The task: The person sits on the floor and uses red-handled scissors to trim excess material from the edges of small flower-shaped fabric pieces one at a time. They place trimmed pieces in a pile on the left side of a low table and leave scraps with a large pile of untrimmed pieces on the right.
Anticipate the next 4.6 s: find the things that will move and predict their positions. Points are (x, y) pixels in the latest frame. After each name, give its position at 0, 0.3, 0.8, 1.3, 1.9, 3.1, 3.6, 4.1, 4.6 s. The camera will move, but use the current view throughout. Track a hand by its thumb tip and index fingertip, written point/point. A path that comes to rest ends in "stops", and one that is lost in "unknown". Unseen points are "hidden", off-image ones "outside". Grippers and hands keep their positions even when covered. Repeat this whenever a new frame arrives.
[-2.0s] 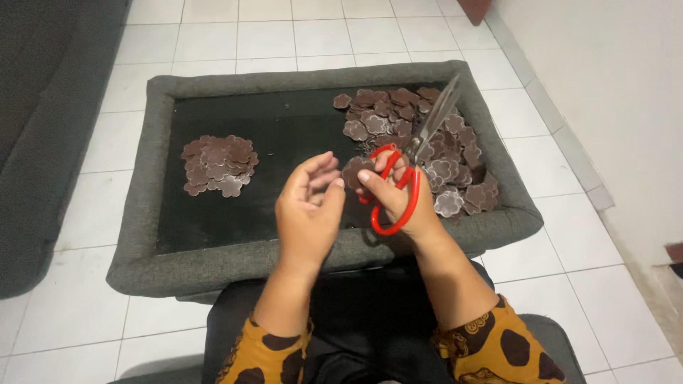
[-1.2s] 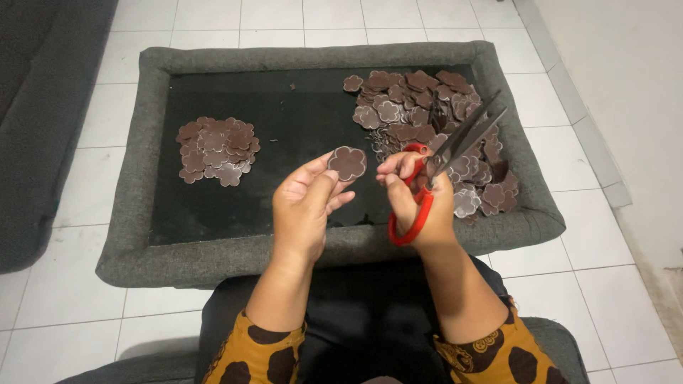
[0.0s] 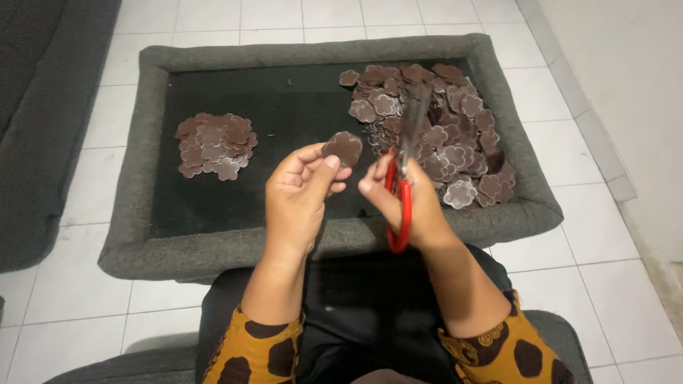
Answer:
red-handled scissors: (402, 174) (374, 195) (374, 198) (381, 197) (382, 195) (378, 202) stops
brown flower-shaped fabric piece: (343, 149) (341, 140) (356, 148) (363, 144) (361, 143) (354, 152) (351, 154) stops
left hand: (332, 162)/(333, 148) (331, 154)/(327, 148) (349, 162)/(341, 163) (359, 162)/(349, 166) (357, 162)/(349, 166) (355, 165)/(349, 165) (352, 163)/(344, 163) (351, 166)/(344, 162) (349, 164)/(341, 158)
right hand: (364, 187)/(379, 177) (347, 224)/(353, 212) (358, 219)/(355, 211) (369, 215)/(360, 213) (371, 207)/(365, 215) (367, 222)/(366, 221) (365, 217)/(366, 219) (367, 227)/(364, 221) (365, 228)/(364, 222)

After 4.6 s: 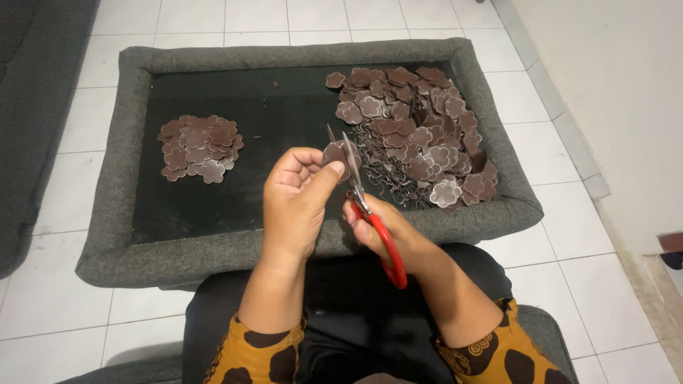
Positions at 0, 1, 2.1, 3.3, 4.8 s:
brown flower-shaped fabric piece: (339, 159) (351, 176) (357, 181) (340, 184) (333, 173)
left hand: (336, 165)/(328, 159) (351, 178)/(347, 180) (354, 176)/(350, 177) (335, 172)/(338, 171) (338, 168)/(336, 160)
right hand: (353, 229)/(352, 223) (372, 223)/(350, 214) (364, 224)/(356, 219) (360, 220)/(358, 226) (354, 207)/(344, 212)

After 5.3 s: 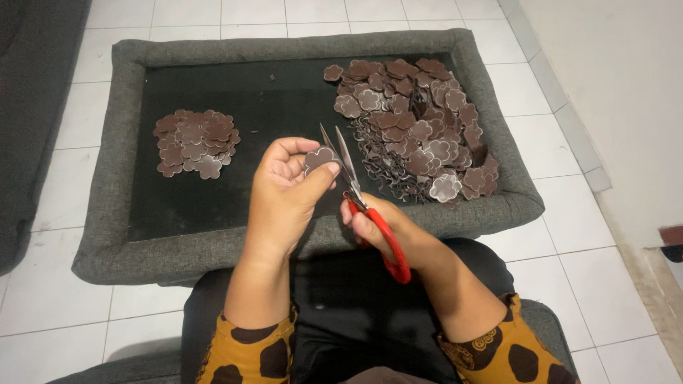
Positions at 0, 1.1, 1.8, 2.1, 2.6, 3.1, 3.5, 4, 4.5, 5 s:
left hand: (332, 166)/(317, 146) (334, 168)/(315, 149) (344, 164)/(343, 161) (340, 166)/(342, 166) (343, 166)/(347, 165) (338, 165)/(341, 164) stops

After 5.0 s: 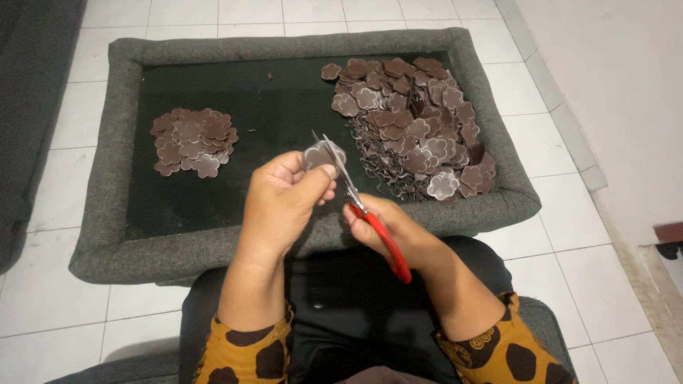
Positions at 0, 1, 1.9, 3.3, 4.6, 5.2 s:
red-handled scissors: (356, 202) (357, 203) (364, 200) (371, 198) (365, 195) (364, 192)
brown flower-shaped fabric piece: (323, 158) (328, 163) (338, 170) (348, 176) (337, 175) (330, 168)
left hand: (328, 168)/(334, 164) (334, 173)/(339, 169) (338, 173)/(340, 169) (349, 175)/(348, 174) (334, 172)/(335, 171) (328, 165)/(331, 164)
right hand: (351, 228)/(354, 228) (351, 233)/(351, 225) (365, 228)/(353, 222) (365, 218)/(355, 217) (359, 213)/(364, 224) (355, 208)/(361, 222)

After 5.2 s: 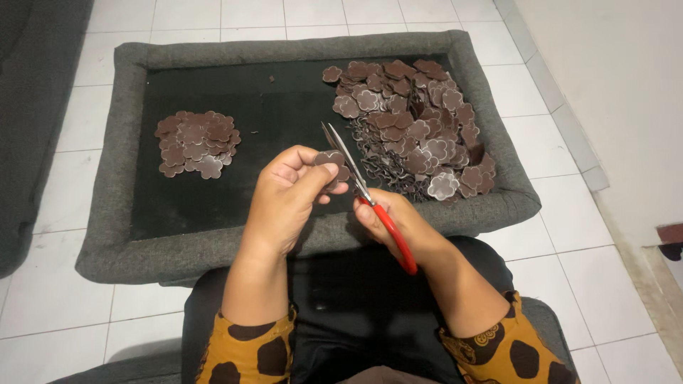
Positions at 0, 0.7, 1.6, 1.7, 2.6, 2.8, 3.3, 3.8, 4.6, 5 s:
red-handled scissors: (365, 193) (362, 171) (347, 169) (348, 170) (355, 182) (355, 184) (355, 186) stops
brown flower-shaped fabric piece: (331, 169) (333, 139) (318, 136) (318, 139) (319, 150) (317, 150) (320, 154) (320, 150) stops
left hand: (329, 166)/(332, 165) (343, 139)/(344, 138) (326, 138)/(328, 136) (326, 141)/(328, 138) (330, 152)/(331, 152) (328, 152)/(329, 151) (332, 159)/(335, 158) (331, 156)/(334, 155) (331, 157)/(335, 158) (326, 158)/(327, 160)
right hand: (356, 208)/(362, 222) (357, 187)/(356, 202) (340, 187)/(339, 194) (342, 188)/(340, 197) (346, 203)/(353, 212) (347, 206)/(356, 216) (347, 212)/(354, 215) (348, 208)/(358, 217) stops

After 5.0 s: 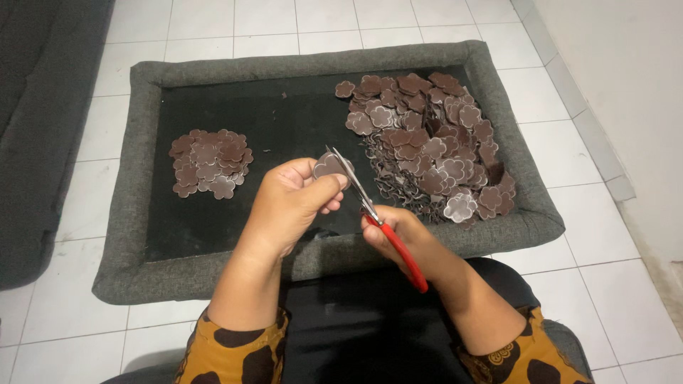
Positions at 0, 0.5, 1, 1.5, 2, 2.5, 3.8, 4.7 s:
brown flower-shaped fabric piece: (332, 170) (335, 174) (335, 173) (340, 177) (347, 182) (359, 188) (352, 184) (338, 176)
left hand: (339, 179)/(340, 181) (344, 184)/(346, 184) (342, 180)/(342, 177) (348, 183)/(348, 182) (351, 184)/(353, 181) (358, 190)/(357, 191) (351, 183)/(349, 185) (340, 178)/(343, 174)
right hand: (362, 233)/(371, 241) (360, 238)/(369, 240) (361, 236)/(370, 239) (363, 238)/(368, 238) (368, 237)/(364, 235) (374, 236)/(364, 230) (371, 222)/(371, 232) (372, 217)/(379, 238)

